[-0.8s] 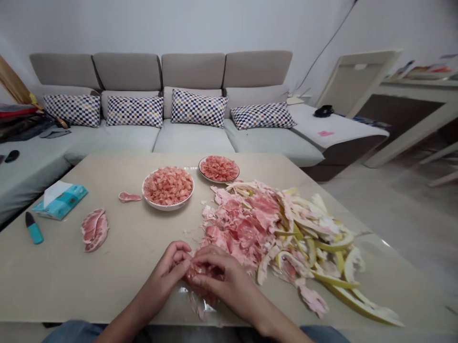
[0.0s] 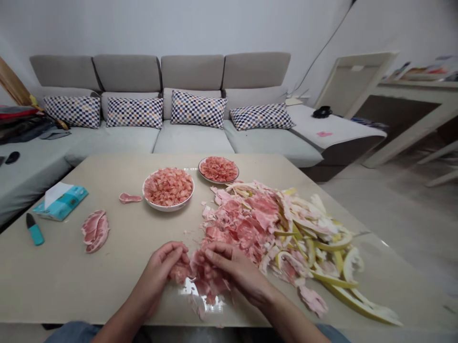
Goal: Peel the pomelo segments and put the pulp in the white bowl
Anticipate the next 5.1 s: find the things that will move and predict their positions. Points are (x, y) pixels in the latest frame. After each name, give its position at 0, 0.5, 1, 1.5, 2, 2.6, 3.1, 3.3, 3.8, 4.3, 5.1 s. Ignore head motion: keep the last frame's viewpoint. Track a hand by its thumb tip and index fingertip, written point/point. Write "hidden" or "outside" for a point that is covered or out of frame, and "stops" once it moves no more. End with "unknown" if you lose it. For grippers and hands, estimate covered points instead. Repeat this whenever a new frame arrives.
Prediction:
pink pomelo segment: (180, 271) (177, 249) (178, 249) (179, 247) (188, 261) (191, 264) (190, 263) (190, 263) (189, 261) (191, 261) (182, 268)
left hand: (183, 247)/(188, 252) (181, 250)/(183, 244) (182, 248)/(184, 241) (182, 248)/(182, 241) (195, 268)/(191, 258) (197, 269)/(195, 263) (196, 268)/(195, 261) (196, 268)/(195, 260) (196, 267)/(195, 257) (197, 269)/(200, 256) (191, 255)/(191, 259)
right hand: (207, 248)/(203, 257) (184, 189)/(176, 185) (185, 183)/(181, 183) (193, 191)/(188, 191) (193, 278)/(193, 261) (198, 270)/(191, 265) (200, 264)/(194, 272) (201, 262)/(197, 277) (202, 257)/(195, 255) (208, 246)/(206, 263) (197, 260)/(195, 258)

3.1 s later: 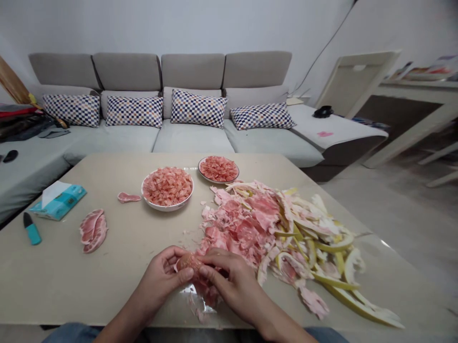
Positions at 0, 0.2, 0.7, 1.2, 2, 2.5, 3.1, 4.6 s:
pink pomelo segment: (189, 264) (189, 264) (188, 262) (190, 262) (181, 269) (173, 273) (163, 193) (185, 263)
left hand: (195, 269)/(194, 261) (195, 269)/(194, 261) (195, 268)/(193, 258) (196, 270)/(199, 256) (190, 256)/(190, 260) (188, 257)/(189, 260) (171, 195)/(176, 190) (189, 263)/(186, 253)
right hand: (199, 265)/(193, 273) (199, 263)/(196, 278) (201, 257)/(193, 256) (207, 247)/(205, 264) (196, 261)/(194, 259) (198, 262)/(195, 263) (180, 193)/(176, 188) (189, 274)/(189, 265)

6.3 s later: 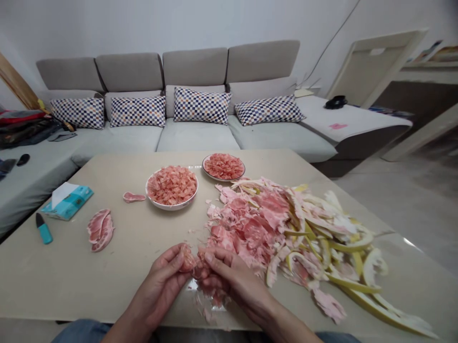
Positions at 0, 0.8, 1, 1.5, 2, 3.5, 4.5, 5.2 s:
pink pomelo segment: (187, 259) (191, 271) (189, 271) (167, 243) (165, 186) (195, 255) (154, 185) (162, 184)
left hand: (187, 254)/(191, 245) (195, 263)/(196, 262) (194, 260)/(195, 261) (182, 230)/(182, 228) (175, 188)/(176, 184) (191, 252)/(196, 250) (162, 180)/(160, 177) (170, 186)/(165, 177)
right hand: (205, 254)/(200, 262) (196, 263)/(194, 282) (195, 262)/(194, 278) (197, 230)/(196, 234) (189, 182)/(179, 177) (208, 249)/(203, 246) (184, 180)/(177, 176) (168, 177)/(168, 177)

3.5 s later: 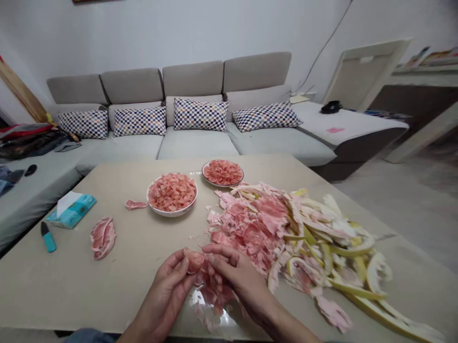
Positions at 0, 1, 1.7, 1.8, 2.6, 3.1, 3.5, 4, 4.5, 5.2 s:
pink pomelo segment: (194, 260) (155, 192) (162, 191) (166, 200) (173, 234) (168, 239) stops
left hand: (190, 257)/(195, 255) (162, 188)/(160, 185) (169, 193)/(165, 184) (173, 204)/(168, 196) (171, 237)/(170, 227) (174, 238)/(171, 232) (172, 237)/(171, 232) (168, 234)/(168, 231) stops
right hand: (206, 253)/(202, 251) (183, 187)/(176, 184) (168, 185)/(168, 184) (170, 202)/(173, 198) (188, 221)/(185, 220) (184, 226)/(184, 223) (184, 232)/(184, 233) (183, 194)/(181, 193) (185, 178)/(177, 177) unknown

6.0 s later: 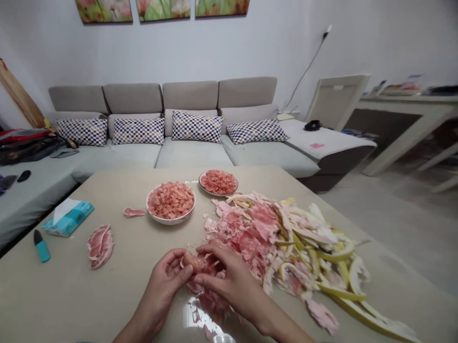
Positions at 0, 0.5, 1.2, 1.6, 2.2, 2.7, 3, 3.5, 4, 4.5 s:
pink pomelo segment: (193, 262) (193, 265) (191, 264) (187, 259) (187, 270) (186, 270) (182, 270) (185, 273) (172, 264) (168, 257)
chunk of pomelo pulp: hidden hidden hidden hidden hidden (202, 262) (203, 259) (204, 257) (179, 186) (184, 185)
left hand: (193, 264)/(192, 255) (196, 270)/(193, 263) (197, 270)/(191, 262) (191, 261)/(188, 255) (198, 269)/(191, 263) (193, 266)/(189, 263) (194, 268)/(192, 265) (194, 265)/(194, 269) (179, 249)/(181, 258) (174, 243)/(179, 248)
right hand: (198, 279)/(196, 254) (200, 270)/(195, 265) (200, 269)/(197, 263) (203, 256)/(198, 258) (196, 271)/(195, 262) (200, 263)/(199, 261) (203, 262)/(200, 260) (206, 259)/(202, 257) (178, 187)/(174, 183) (182, 182)/(180, 183)

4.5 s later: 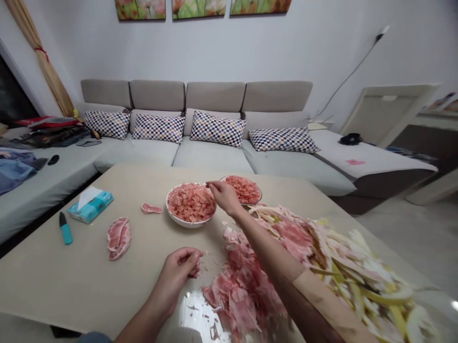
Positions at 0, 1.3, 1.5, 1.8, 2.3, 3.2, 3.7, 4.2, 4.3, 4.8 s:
pink pomelo segment: (193, 265) (189, 259) (192, 255) (220, 283) (230, 291) (226, 290) (221, 286) stops
left hand: (201, 251)/(204, 257) (195, 254)/(191, 246) (200, 256)/(197, 247) (225, 291)/(218, 270) (237, 301)/(228, 284) (231, 288)/(230, 278) (235, 302)/(230, 275) (227, 287)/(227, 275) (227, 288)/(226, 278) (227, 290)/(226, 272)
right hand: (208, 185)/(204, 186) (206, 207)/(202, 208) (209, 219)/(204, 218) (234, 285)/(227, 282) (242, 288)/(235, 296) (233, 292)/(228, 303) (245, 279)/(246, 294) (248, 276)/(240, 283) (253, 272)/(245, 282) (250, 277)/(246, 284)

